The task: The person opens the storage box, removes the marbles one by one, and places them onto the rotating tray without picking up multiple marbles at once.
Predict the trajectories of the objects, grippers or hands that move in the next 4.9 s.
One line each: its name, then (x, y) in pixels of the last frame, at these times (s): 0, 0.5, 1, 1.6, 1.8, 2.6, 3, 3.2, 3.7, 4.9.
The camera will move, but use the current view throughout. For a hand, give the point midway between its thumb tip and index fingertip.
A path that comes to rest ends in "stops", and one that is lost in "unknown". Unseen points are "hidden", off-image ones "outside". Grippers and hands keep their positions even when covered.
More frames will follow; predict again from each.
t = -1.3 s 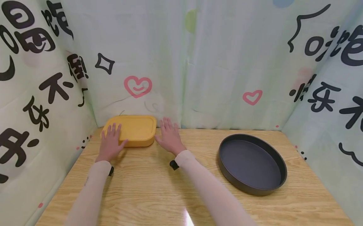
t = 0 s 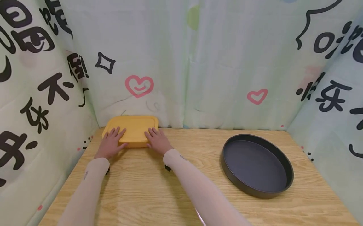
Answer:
yellow storage box: (132, 137) (135, 138) (137, 140) (138, 140) (138, 140) (146, 146) (150, 150) (151, 151) (157, 154) (165, 159)
yellow box lid: (131, 128) (134, 129) (136, 131) (138, 131) (138, 131) (146, 138) (149, 141) (151, 143) (157, 146) (164, 150)
left hand: (133, 136) (136, 138) (139, 139) (127, 131) (126, 132) (134, 139) (138, 142) (139, 143) (144, 146) (151, 151)
right hand: (151, 137) (154, 138) (156, 138) (160, 131) (161, 132) unknown

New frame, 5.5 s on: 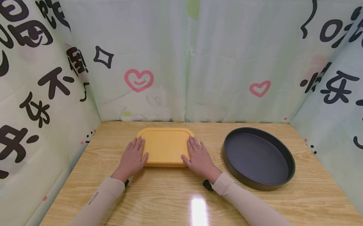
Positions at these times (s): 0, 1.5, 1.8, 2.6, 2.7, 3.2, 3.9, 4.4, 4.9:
yellow storage box: (166, 153) (168, 155) (168, 155) (168, 155) (168, 155) (168, 155) (174, 155) (176, 156) (178, 156)
yellow box lid: (165, 144) (168, 147) (168, 147) (168, 147) (168, 147) (167, 146) (173, 148) (176, 149) (178, 149)
left hand: (153, 145) (176, 159) (176, 159) (176, 160) (175, 160) (163, 136) (160, 144) (163, 153) (170, 139)

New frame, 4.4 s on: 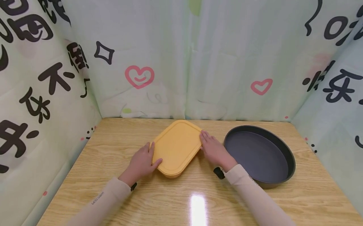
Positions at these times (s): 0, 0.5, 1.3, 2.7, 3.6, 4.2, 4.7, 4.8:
left hand: (163, 150) (170, 137) (170, 145) (188, 171) (187, 173) (187, 175) (188, 167) (186, 166)
right hand: (205, 140) (197, 145) (199, 141) (204, 143) unknown

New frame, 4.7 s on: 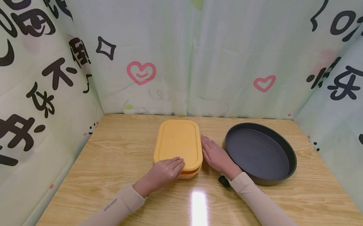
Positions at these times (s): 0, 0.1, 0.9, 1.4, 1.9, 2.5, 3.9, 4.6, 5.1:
yellow box lid: (178, 144) (178, 143) (173, 134) (172, 127) (158, 116) (136, 120) (125, 134) (129, 137) (129, 138)
left hand: (188, 164) (187, 162) (177, 144) (169, 137) (144, 124) (118, 124) (112, 147) (115, 155) (115, 156)

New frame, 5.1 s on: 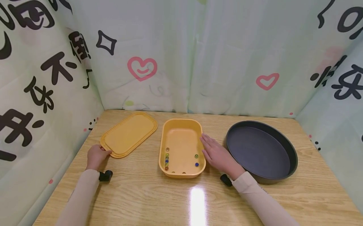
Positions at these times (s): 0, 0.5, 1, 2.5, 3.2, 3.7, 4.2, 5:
left hand: (115, 152) (116, 133) (155, 130) (170, 129) unknown
right hand: (206, 143) (206, 144) (206, 144) (198, 135) (184, 124) (179, 130) (176, 138) (173, 146)

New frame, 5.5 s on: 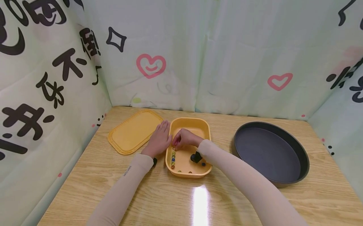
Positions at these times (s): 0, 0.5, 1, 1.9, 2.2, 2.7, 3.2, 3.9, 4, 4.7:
amber glass marble: (174, 148) (175, 148) (175, 148) (178, 142) (183, 139) (198, 132) (225, 125) (252, 125) (254, 125) (258, 132)
right hand: (179, 146) (180, 147) (180, 147) (183, 142) (188, 140) (203, 133) (229, 127) (255, 125) (256, 125) (260, 131)

